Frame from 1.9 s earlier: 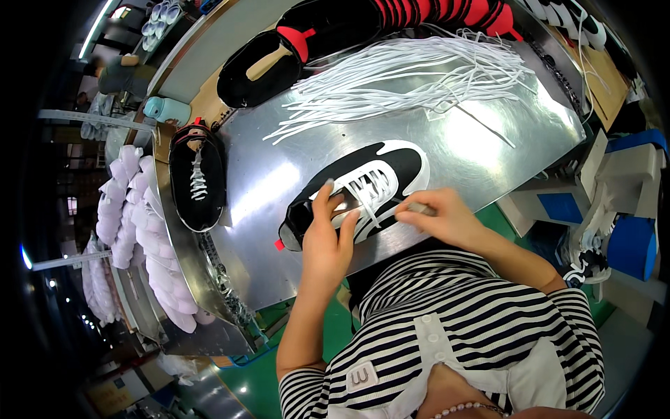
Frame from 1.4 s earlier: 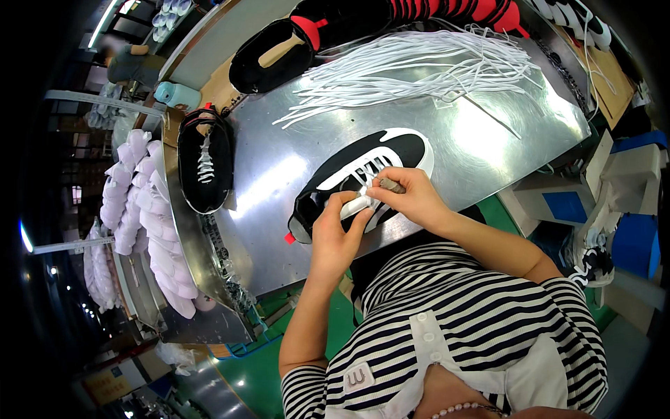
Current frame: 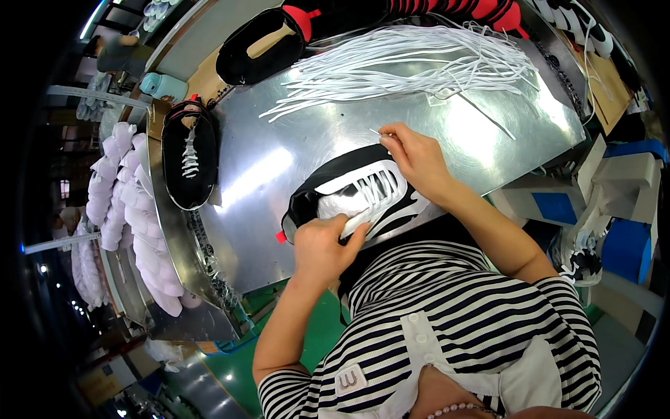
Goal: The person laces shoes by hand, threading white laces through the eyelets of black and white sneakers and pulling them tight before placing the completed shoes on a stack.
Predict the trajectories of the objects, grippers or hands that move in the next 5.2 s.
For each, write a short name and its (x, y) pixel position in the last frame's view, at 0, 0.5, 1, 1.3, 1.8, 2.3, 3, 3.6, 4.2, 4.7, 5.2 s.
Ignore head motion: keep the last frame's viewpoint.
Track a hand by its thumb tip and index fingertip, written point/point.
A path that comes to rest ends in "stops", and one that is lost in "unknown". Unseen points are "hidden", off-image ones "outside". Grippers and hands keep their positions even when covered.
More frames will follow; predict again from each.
black and white sneaker upper: (361, 196) (351, 208) (188, 188) (195, 161) (192, 132) stops
black and white sneaker upper: (265, 45) (265, 45) (265, 45) (265, 45) (265, 45) (248, 42) (329, 153) (330, 153) (338, 157) (331, 160) (336, 177)
white shoelace: hidden hidden hidden hidden hidden hidden (305, 31) (463, 275) (376, 179) (380, 180) (380, 192)
small lacing awl: (383, 134) (381, 151) (388, 138) (396, 155) (386, 138) (392, 101) (308, 28) (570, 118) (379, 143) (391, 152) (400, 174)
left hand: (365, 228)/(350, 224) (334, 252)/(316, 233) (210, 138)/(188, 150) (214, 120)/(200, 119) (231, 103)/(210, 97) (253, 33)/(257, 29) (258, 196)/(242, 182) (325, 180)/(311, 169) (335, 134)/(352, 141) (351, 155)/(368, 153) (360, 174)/(366, 168)
right hand: (386, 143)/(385, 133) (374, 160)/(374, 145) (379, 147)/(379, 143) (400, 160)/(400, 156) (378, 145)/(377, 134) (382, 108)/(378, 101) (310, 29)/(313, 26) (552, 123)/(554, 121) (361, 143)/(361, 147) (370, 159)/(369, 165) (386, 177)/(387, 166)

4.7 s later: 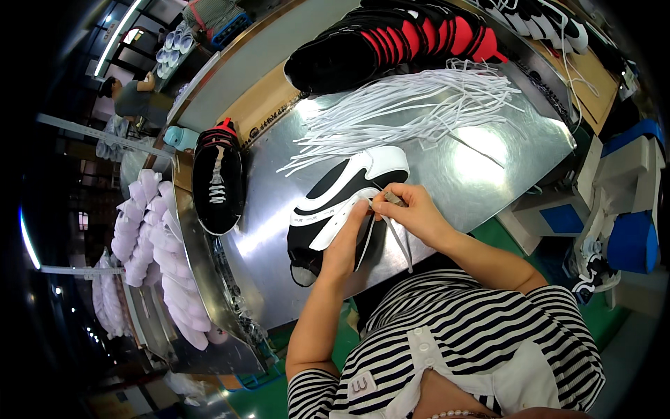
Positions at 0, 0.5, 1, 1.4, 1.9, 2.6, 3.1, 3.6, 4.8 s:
black and white sneaker upper: (343, 207) (348, 222) (347, 246) (341, 232) (341, 219) (351, 212) (360, 210) (363, 208) (367, 204)
white shoelace: (385, 222) (385, 233) (400, 259) (384, 240) (378, 228) (393, 202) (371, 184) (367, 189) (370, 189)
small lacing awl: (393, 197) (401, 216) (407, 198) (412, 185) (412, 163) (448, 242) (378, 151) (396, 206) (389, 209)
left hand: (359, 203)/(374, 199) (368, 218)/(373, 212) (374, 235)/(370, 216) (363, 232)/(367, 224) (353, 240)/(346, 229) (353, 226)/(347, 219) (374, 215)/(364, 208) (369, 200)/(358, 210) (374, 212)/(366, 210)
right hand: (375, 205)/(375, 210) (389, 220)/(390, 210) (375, 226)/(380, 214) (392, 205)/(392, 178) (389, 177)/(390, 165) (435, 253)/(438, 248) (361, 162)/(360, 157) (396, 209)/(401, 206) (392, 212)/(398, 208)

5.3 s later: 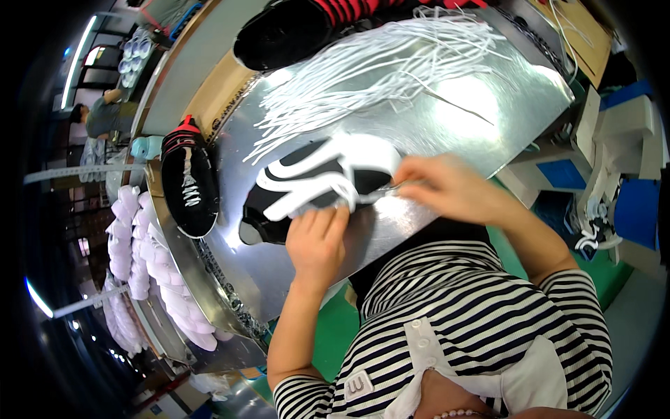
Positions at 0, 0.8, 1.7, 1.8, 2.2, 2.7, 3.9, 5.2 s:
black and white sneaker upper: (319, 189) (295, 191) (324, 198) (325, 198) (341, 190) (355, 179) (368, 183) (369, 189)
white shoelace: (348, 189) (355, 216) (372, 218) (373, 218) (312, 194) (376, 202) (385, 168) (404, 195)
small lacing awl: (392, 189) (385, 123) (402, 143) (402, 146) (424, 135) (441, 122) (390, 167) hidden
left hand: (337, 221)/(345, 207) (324, 205)/(324, 194) (339, 195)/(339, 190) (339, 189)/(338, 186) (201, 239)/(201, 237) (336, 218)/(335, 214) (369, 170)/(366, 175) (365, 182)/(370, 192)
right hand: (405, 196)/(398, 182) (365, 155)/(382, 130) (378, 163)/(394, 151) (378, 167)/(394, 152) (403, 160)/(417, 144) (427, 128)/(433, 120) (382, 177)/(384, 158) (394, 175)/(396, 166)

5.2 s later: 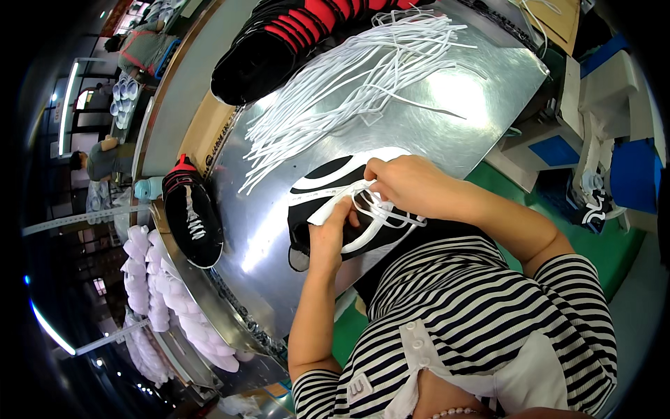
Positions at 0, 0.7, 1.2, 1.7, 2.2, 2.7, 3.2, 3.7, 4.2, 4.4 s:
black and white sneaker upper: (351, 205) (352, 200) (357, 207) (356, 206) (358, 210) (359, 207) (361, 203) (365, 203) (371, 198) (371, 198)
white shoelace: (377, 207) (378, 203) (381, 209) (382, 208) (386, 216) (383, 202) (375, 193) (388, 202) (386, 192) (389, 192)
small lacing awl: hidden hidden hidden hidden hidden hidden (386, 189) (401, 181) (393, 189) (396, 188)
left hand: (346, 199)/(353, 207) (347, 196)/(354, 208) (356, 200)/(363, 211) (351, 200)/(360, 214) (364, 206)/(371, 216) (362, 202)/(357, 198) (351, 191)/(363, 199) (362, 193)/(373, 203) (366, 187)/(364, 191) (366, 190)/(364, 193)
right hand: (371, 188)/(373, 179) (373, 186)/(375, 182) (372, 190)/(371, 186) (376, 188)/(379, 188) (376, 197)/(376, 191) (367, 175)/(361, 170) (372, 198)/(378, 186) (384, 186)/(391, 199) (377, 197)/(383, 206) (378, 197)/(384, 206)

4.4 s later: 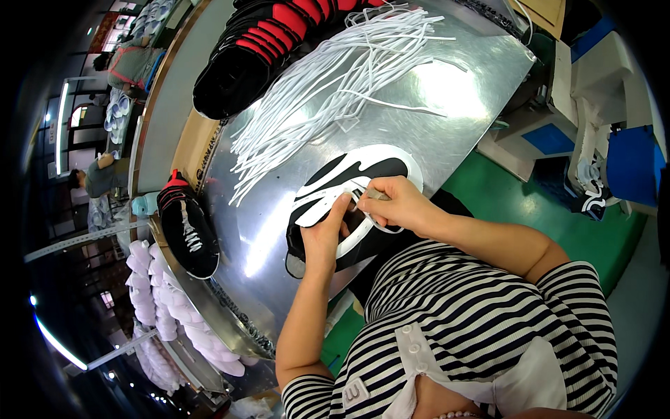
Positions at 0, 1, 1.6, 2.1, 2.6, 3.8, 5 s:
black and white sneaker upper: (352, 205) (350, 208) (350, 215) (350, 217) (341, 215) (339, 210) (344, 228)
white shoelace: (364, 201) (371, 209) (372, 202) (362, 197) (362, 197) (359, 205) (363, 226)
small lacing awl: (376, 194) hidden hidden hidden hidden (394, 209) (344, 197)
left hand: (347, 197)/(346, 200) (348, 200)/(349, 204) (348, 209)/(349, 207) (290, 275)/(288, 262) (353, 238)/(346, 237) (355, 234)/(345, 233) (341, 219)/(317, 210)
right hand: (359, 204)/(365, 213) (365, 193)/(370, 188) (358, 167)/(358, 165) (352, 171)/(355, 164) (354, 164)/(352, 158) (381, 222)/(378, 208) (334, 212)/(336, 208)

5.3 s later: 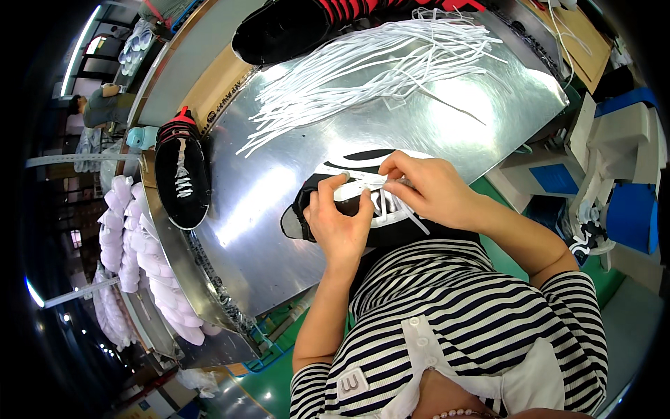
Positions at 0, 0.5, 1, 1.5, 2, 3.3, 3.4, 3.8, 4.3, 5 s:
black and white sneaker upper: (364, 199) (361, 198) (358, 192) (363, 183) (358, 172) (357, 170) (357, 170) (363, 171) (360, 178) (344, 185)
white shoelace: (387, 202) (385, 201) (380, 190) (381, 177) (377, 176) (381, 159) (383, 160) (380, 158) (377, 162) (359, 193)
small lacing awl: (398, 181) (405, 177) (411, 173) (417, 170) hidden (407, 144) (406, 144) (415, 192) (393, 187) hidden
left hand: (366, 194)/(344, 180) (363, 198)/(345, 181) (347, 195)/(331, 177) (348, 220)/(329, 198) (364, 185)/(358, 172) (378, 191)/(368, 178) (379, 189)/(368, 179) (379, 184)/(362, 179) (385, 193)/(375, 192) (365, 207)/(362, 202)
right hand: (387, 184)/(388, 175) (378, 189)/(378, 171) (391, 178)/(390, 167) (401, 181)/(407, 162) (420, 266)/(411, 260) (386, 147)/(387, 141) (386, 146)/(388, 139) (406, 194)/(407, 186) (394, 188)/(400, 181) (382, 194)/(366, 180)

